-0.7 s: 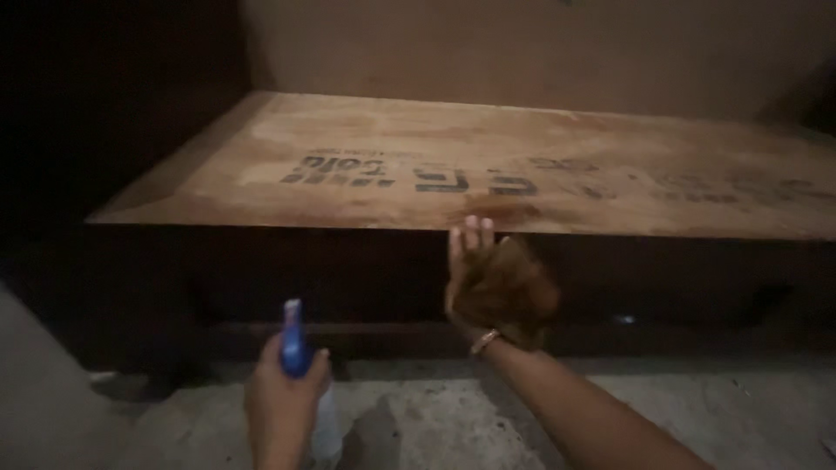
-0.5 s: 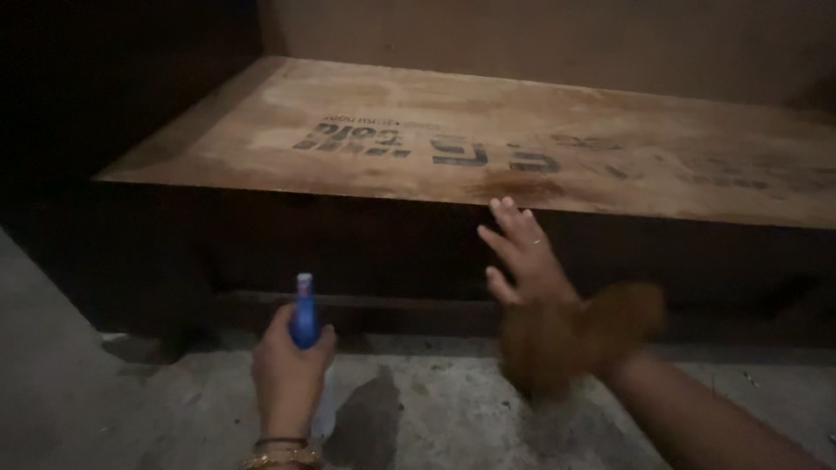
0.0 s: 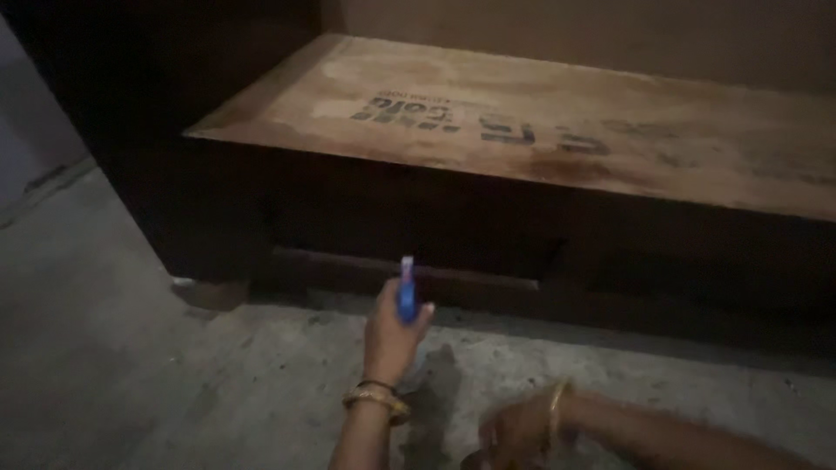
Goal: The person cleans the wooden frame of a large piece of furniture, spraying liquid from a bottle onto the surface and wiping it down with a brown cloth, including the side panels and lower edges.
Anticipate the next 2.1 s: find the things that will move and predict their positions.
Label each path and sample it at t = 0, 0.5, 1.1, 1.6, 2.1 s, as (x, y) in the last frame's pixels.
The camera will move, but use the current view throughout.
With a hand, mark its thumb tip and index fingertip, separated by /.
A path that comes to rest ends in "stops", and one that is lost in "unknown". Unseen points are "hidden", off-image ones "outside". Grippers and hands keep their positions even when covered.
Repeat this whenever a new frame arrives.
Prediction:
clear spray bottle with blue nozzle: (406, 334) (370, 381) (370, 381) (370, 381) hidden
brown cloth: (494, 460) (470, 413) (423, 242) (418, 260) (437, 214)
left hand: (429, 308)/(409, 292) (352, 396)/(350, 337) (385, 246)/(350, 219) (376, 265)/(379, 243) (491, 281)/(468, 226)
right hand: (502, 425)/(505, 415) (480, 422)/(485, 394) (464, 207)/(472, 191) (425, 208)/(362, 172) (481, 259)/(433, 258)

